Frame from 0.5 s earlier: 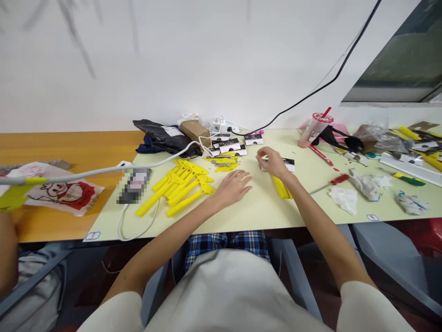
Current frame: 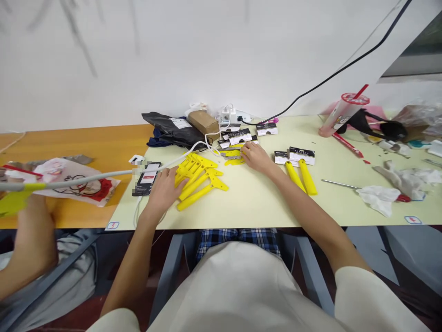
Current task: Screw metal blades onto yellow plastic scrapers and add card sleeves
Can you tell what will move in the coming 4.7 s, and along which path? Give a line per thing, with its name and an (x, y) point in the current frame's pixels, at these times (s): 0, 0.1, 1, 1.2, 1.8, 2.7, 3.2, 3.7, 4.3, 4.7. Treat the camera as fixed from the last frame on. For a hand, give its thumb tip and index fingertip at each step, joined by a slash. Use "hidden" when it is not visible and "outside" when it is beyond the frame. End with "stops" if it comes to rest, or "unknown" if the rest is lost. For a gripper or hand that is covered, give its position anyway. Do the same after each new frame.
yellow plastic scraper handle: (181, 172) (181, 172) (176, 176) (172, 168) (247, 181) stops
small yellow clamp plate: hidden hidden hidden hidden hidden hidden hidden (244, 139) (245, 161) (245, 161)
left hand: (185, 179)/(179, 168) (181, 179)/(178, 170) (177, 180)/(179, 171) (179, 171)/(177, 161) (249, 161)/(254, 164) (250, 164)/(250, 159) (247, 163)/(245, 163) (241, 160)/(244, 161) (240, 157)/(246, 158) (239, 155)/(245, 156)
right hand: (242, 154)/(240, 154) (242, 155)/(240, 154) (242, 154)/(239, 156) (243, 154)/(239, 155) (243, 155)/(241, 155) (244, 159)/(241, 155) (241, 156)/(241, 155) (251, 140)/(253, 142) (240, 157)/(240, 159) (240, 156)/(240, 159)

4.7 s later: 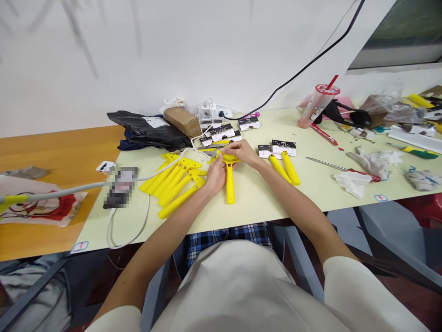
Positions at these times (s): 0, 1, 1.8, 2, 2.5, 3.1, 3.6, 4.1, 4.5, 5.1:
yellow plastic scraper handle: (230, 178) (229, 178) (225, 178) (227, 179) (224, 179) (226, 173) (225, 169) (224, 170) (222, 172) (225, 165)
small yellow clamp plate: (229, 157) (230, 159) (227, 160) (229, 160) (226, 160) (227, 152) (221, 149) (221, 149) (220, 151) (224, 144)
left hand: (223, 151)/(228, 151) (225, 153)/(226, 155) (221, 150)/(225, 154) (223, 151)/(228, 154) (220, 151)/(224, 154) (224, 151)/(225, 151) (219, 147)/(223, 146) (223, 151)/(225, 152) (225, 154)/(226, 153) (229, 151)/(218, 146)
right hand: (223, 152)/(224, 155) (222, 151)/(222, 154) (222, 159)/(219, 156) (224, 157)/(222, 155) (223, 162)/(218, 156) (229, 157)/(224, 148) (231, 146)/(229, 156) (231, 148)/(230, 155) (230, 153)/(230, 154) (232, 146)/(236, 145)

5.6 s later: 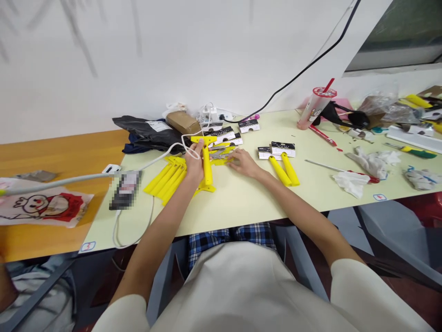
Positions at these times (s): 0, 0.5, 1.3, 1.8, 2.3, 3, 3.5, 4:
yellow plastic scraper handle: (207, 160) (211, 166) (218, 172) (215, 170) (205, 163) (214, 172) (217, 175) (216, 175)
small yellow clamp plate: (204, 139) (212, 147) (217, 152) (215, 150) (199, 146) (216, 151) (218, 154) (220, 155)
left hand: (203, 136)/(203, 145) (211, 146)/(209, 151) (222, 153)/(221, 155) (216, 150)/(215, 152) (200, 144)/(199, 149) (221, 152)/(220, 154) (228, 157)/(225, 158) (228, 159)/(227, 157)
right hand: (229, 163)/(228, 161) (227, 154)/(227, 155) (223, 155)/(227, 154) (230, 146)/(231, 148) (219, 155)/(220, 152) (217, 144)/(221, 147) (212, 152)/(220, 150) (217, 152)/(220, 151)

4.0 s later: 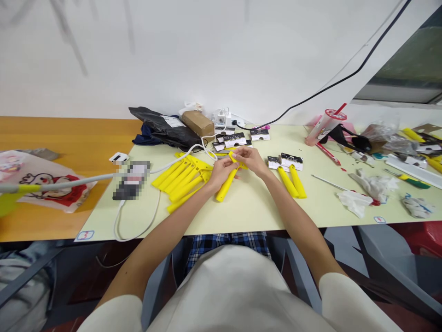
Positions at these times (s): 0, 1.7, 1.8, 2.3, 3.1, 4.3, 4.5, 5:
yellow plastic scraper handle: (228, 178) (229, 165) (230, 165) (236, 175) (223, 163) (230, 164) (228, 166) (228, 168)
small yellow clamp plate: (234, 159) (236, 146) (235, 145) (244, 158) (228, 145) (234, 148) stops
left hand: (242, 163)/(240, 162) (236, 154)/(229, 152) (237, 153)/(228, 151) (243, 164)/(236, 161) (227, 153)/(221, 150) (235, 154)/(227, 155) (234, 155)/(226, 155) (236, 159)/(226, 154)
right hand: (233, 156)/(234, 155) (243, 156)/(239, 155) (240, 160)/(236, 159) (240, 165)/(237, 161) (235, 164)/(232, 161) (244, 153)/(240, 152) (240, 153)/(240, 153) (239, 153)/(240, 151)

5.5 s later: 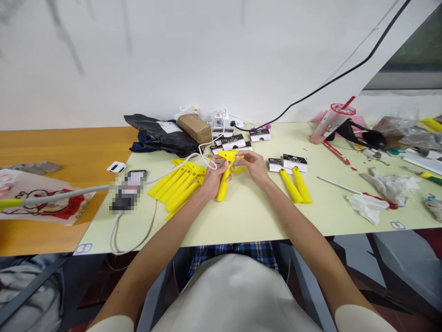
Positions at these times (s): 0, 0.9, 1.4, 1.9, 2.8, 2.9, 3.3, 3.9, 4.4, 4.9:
yellow plastic scraper handle: (224, 174) (224, 176) (222, 174) (223, 175) (226, 177) (227, 178) (230, 179) (231, 182) stops
left hand: (232, 165)/(222, 160) (232, 165)/(223, 160) (229, 163)/(220, 159) (232, 165)/(222, 160) (232, 167)/(223, 160) (234, 168)/(225, 161) (237, 170)/(230, 164) stops
right hand: (236, 159)/(238, 155) (237, 157)/(239, 152) (238, 154)/(237, 151) (238, 156)/(241, 156) (248, 155)/(245, 156) (250, 151)/(247, 151) (246, 153)/(243, 154) (236, 161)/(234, 162) stops

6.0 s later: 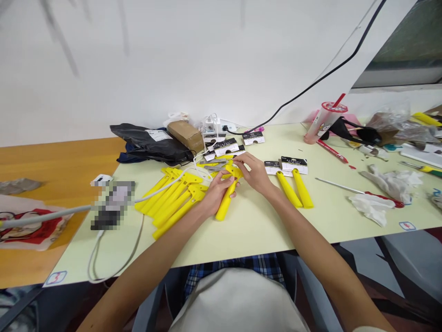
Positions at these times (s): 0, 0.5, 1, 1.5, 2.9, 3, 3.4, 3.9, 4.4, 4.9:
yellow plastic scraper handle: (227, 192) (226, 191) (225, 192) (226, 192) (207, 177) (205, 175) (205, 176) (208, 179) (212, 180) (212, 180)
small yellow clamp plate: (233, 170) (231, 170) (231, 168) (236, 171) (210, 155) (207, 154) (206, 155) (213, 156) (219, 158) (218, 158)
thin metal blade: hidden hidden hidden hidden hidden hidden (221, 161) (227, 157) (229, 149) (227, 148)
left hand: (237, 178)/(230, 174) (236, 178)/(228, 174) (236, 178)/(229, 174) (237, 180)/(231, 175) (210, 165)/(204, 162) (207, 163)/(200, 161) (208, 163)/(202, 160) (213, 165)/(207, 161) (218, 169)/(212, 163) (218, 168)/(212, 162)
right hand: (237, 162)/(233, 164) (235, 168)/(232, 170) (235, 170)/(235, 171) (233, 172)/(235, 168) (233, 150)/(232, 142) (232, 154)/(231, 146) (224, 168)/(222, 168) (231, 157)/(229, 160) (237, 150)/(237, 155) (236, 152)/(237, 156)

